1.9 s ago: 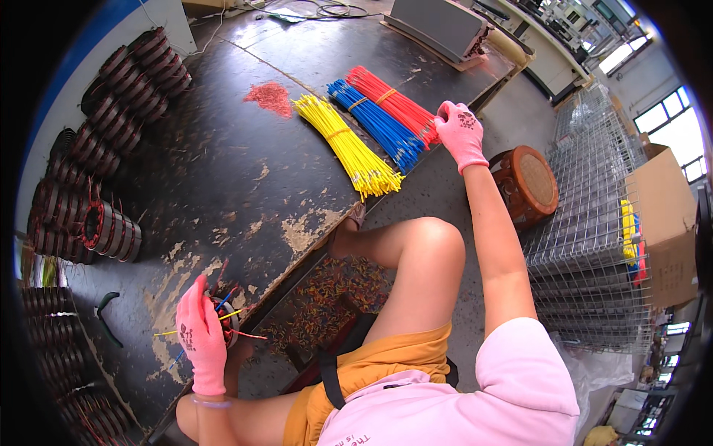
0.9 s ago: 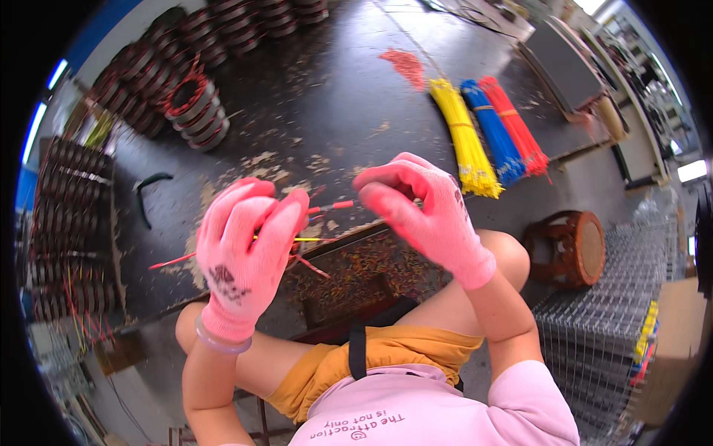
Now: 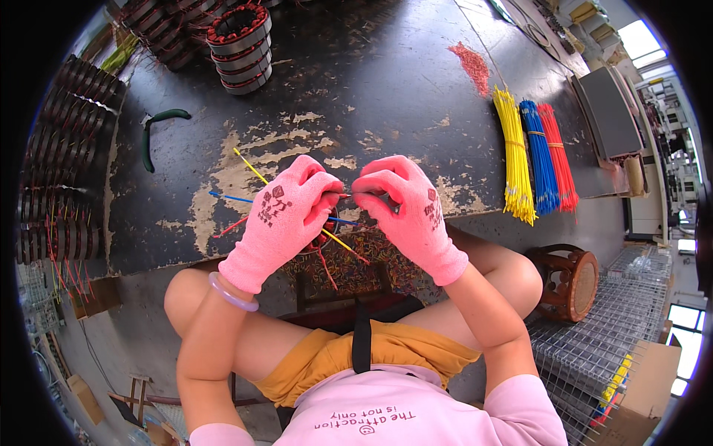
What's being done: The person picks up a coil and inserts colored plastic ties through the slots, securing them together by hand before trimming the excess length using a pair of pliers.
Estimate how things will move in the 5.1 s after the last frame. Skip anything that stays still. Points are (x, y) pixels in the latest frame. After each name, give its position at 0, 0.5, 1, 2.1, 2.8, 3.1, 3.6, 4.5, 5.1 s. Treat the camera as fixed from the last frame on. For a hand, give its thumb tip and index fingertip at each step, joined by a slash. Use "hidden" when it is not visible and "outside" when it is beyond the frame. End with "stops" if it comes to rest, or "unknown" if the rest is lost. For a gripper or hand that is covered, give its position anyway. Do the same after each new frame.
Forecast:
red wire tie: (243, 222) (250, 230) (254, 225) stops
left hand: (326, 199)/(331, 188) (341, 202)/(337, 192) (344, 204)/(343, 196) (342, 207)/(346, 198) (344, 208)/(347, 200) (343, 207)/(345, 198) (345, 214)/(348, 207) (345, 213)/(346, 204) (338, 211)/(344, 200)
right hand: (362, 194)/(361, 187) (358, 187)/(354, 183) (362, 204)/(355, 179) (364, 201)/(359, 215) (364, 202)/(360, 201) (370, 206)/(368, 197) (412, 229)/(420, 226) (365, 203)/(365, 215) (378, 203)/(382, 187)

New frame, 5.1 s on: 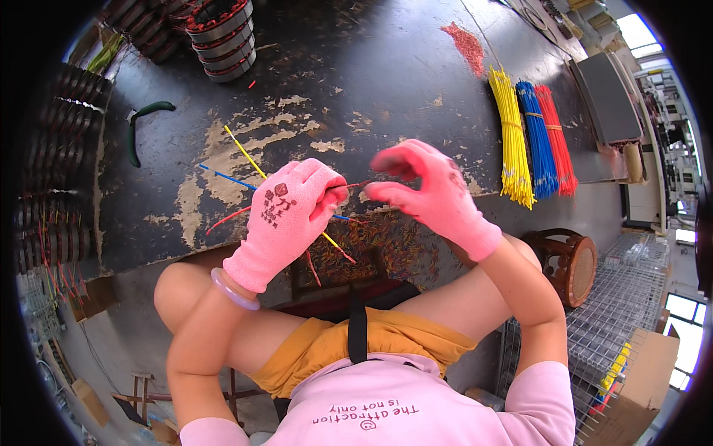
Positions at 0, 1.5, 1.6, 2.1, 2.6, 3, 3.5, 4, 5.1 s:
stator coil with red windings: hidden (266, 193) (267, 192) (268, 194) (265, 185) (264, 179) (262, 170) (263, 160) (266, 159)
green-handled pliers: (139, 123) (139, 123) (139, 123) (139, 123) (139, 123) (153, 111) (363, 109) (368, 168) (358, 152)
red wire tie: (243, 211) (291, 166) (293, 167) (291, 168) (284, 160) (280, 154) (274, 146) (282, 140) (279, 142)
left hand: (332, 195)/(337, 182) (276, 231)/(272, 153) (277, 230)/(273, 153) (280, 230)/(272, 151) (291, 206)/(267, 156) (292, 196)/(279, 155) (270, 205)/(263, 130) (257, 198)/(274, 122) (263, 197)/(271, 120)
right hand: (374, 186)/(377, 169) (253, 77)/(255, 73) (257, 78)/(256, 74) (278, 84)/(277, 84) (126, 158)/(162, 106) (147, 143)/(168, 112) (377, 107)/(342, 124) (374, 182)/(361, 190) (364, 157)/(355, 172)

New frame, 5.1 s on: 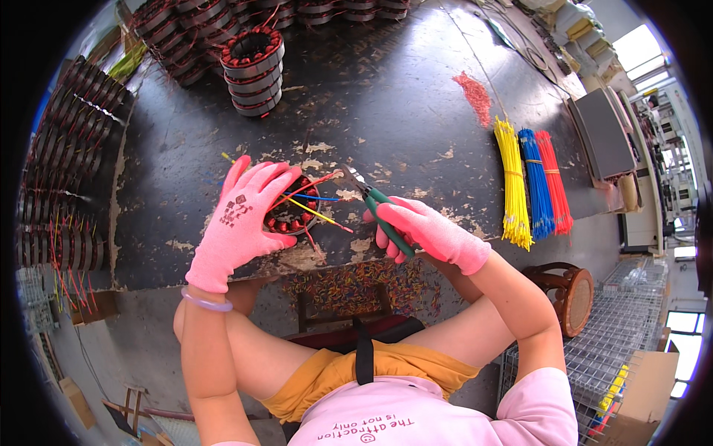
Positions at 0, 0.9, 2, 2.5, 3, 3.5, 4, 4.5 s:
stator coil with red windings: (290, 204) hidden (289, 206) (286, 207) (285, 207) (280, 206) (278, 206) (266, 210)
green-handled pliers: (374, 202) (378, 212) (374, 210) (378, 202) (367, 209) (382, 203) (364, 212) (371, 203)
red wire tie: (302, 188) hidden (290, 192) (285, 199) (279, 210) (275, 216) (275, 219) (267, 220)
right hand: (381, 208)/(369, 219) (388, 223)/(381, 237) (380, 220)/(372, 229) (384, 207)/(371, 221) (375, 215)/(369, 233) (389, 205)/(370, 222) (370, 209)/(361, 232) (375, 206)/(369, 217)

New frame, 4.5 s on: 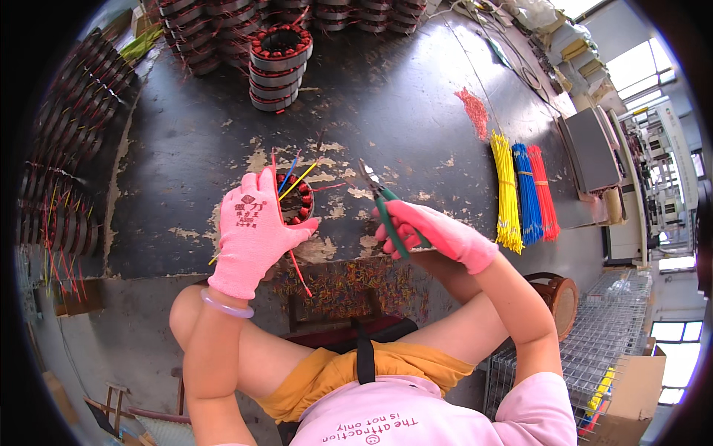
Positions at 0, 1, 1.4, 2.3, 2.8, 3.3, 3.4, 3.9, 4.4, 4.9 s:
stator coil with red windings: (286, 198) (177, 218) (172, 218) (41, 227) (48, 216) (48, 216) (53, 213) (45, 222) stops
stator coil with red windings: (281, 47) (281, 47) (281, 47) (281, 47) (281, 47) (281, 47) (281, 47) (290, 44) (348, 202) (342, 214)
green-handled pliers: (383, 201) (207, 140) stops
red wire tie: (278, 212) (176, 241) (171, 243) (47, 262) (63, 244) (63, 250) (65, 246) hidden hidden hidden
left hand: (304, 224)/(266, 168) (193, 233)/(157, 195) (191, 233)/(155, 194) unknown
right hand: (388, 204)/(377, 216) (320, 154)/(328, 114) (403, 150)/(411, 115) (394, 189)/(385, 150) (364, 216)/(352, 176) (361, 218)/(351, 178) (359, 211)/(348, 173) (293, 75)/(299, 55) (344, 246)/(346, 225) (505, 241)/(512, 244)

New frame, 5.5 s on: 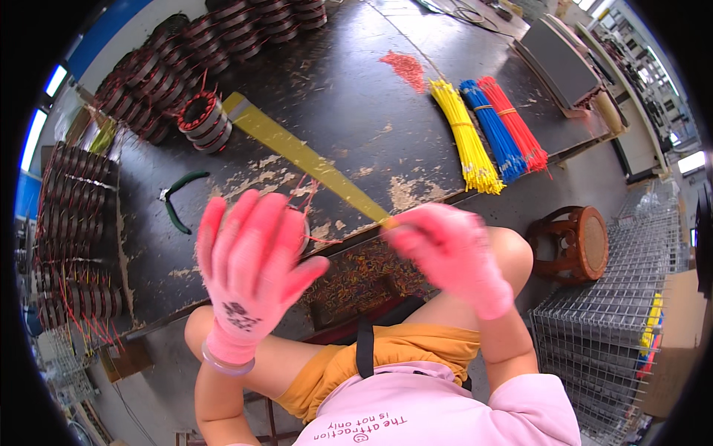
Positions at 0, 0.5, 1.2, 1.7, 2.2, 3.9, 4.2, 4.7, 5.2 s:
yellow wire tie: (310, 162) (219, 262) (232, 261) (240, 256) (238, 253) (249, 250) stops
left hand: (306, 250)/(303, 222) (306, 253)/(305, 236) (292, 220)/(292, 204) (296, 213)/(297, 195) (305, 222)/(307, 210) (321, 226)/(319, 220) (319, 228)/(318, 220) stops
right hand: (405, 235)/(402, 224) (329, 250)/(333, 239) (335, 247)/(337, 242) (313, 209)/(314, 217) (329, 212)/(326, 205) (333, 219)/(334, 232) (332, 215)/(338, 214) (346, 231)/(339, 207) (341, 222)/(343, 214)

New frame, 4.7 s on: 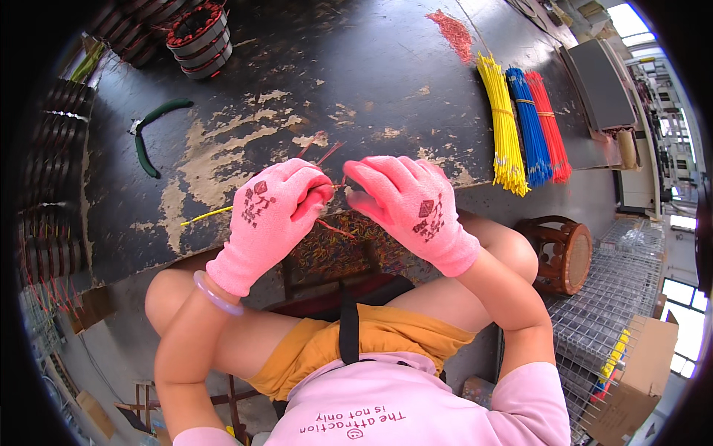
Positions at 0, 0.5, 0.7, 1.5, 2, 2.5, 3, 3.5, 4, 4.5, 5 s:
yellow wire tie: (226, 210) (225, 212) (226, 210) (225, 211) (227, 208) (202, 202) (304, 195) (298, 191) (297, 199) stops
blue wire tie: hidden hidden hidden hidden hidden hidden hidden hidden (579, 188) (196, 219) (217, 216)
left hand: (319, 196)/(320, 186) (320, 197)/(321, 188) (322, 197)/(323, 188) (319, 197)/(322, 187) (320, 198)/(323, 189) (290, 192)/(300, 171) (292, 182)/(295, 162) (282, 178)/(289, 158) (307, 177)/(304, 128) (276, 176)/(293, 143) (301, 182)/(306, 165)
right hand: (353, 201)/(352, 171) (350, 190)/(353, 180) (340, 179)/(340, 200) (343, 203)/(353, 187) (343, 200)/(356, 185) (332, 193)/(340, 192) (498, 155)/(500, 159) (534, 174)/(536, 187) (585, 208)/(580, 223) (318, 180)/(323, 183) (338, 185)/(339, 175)

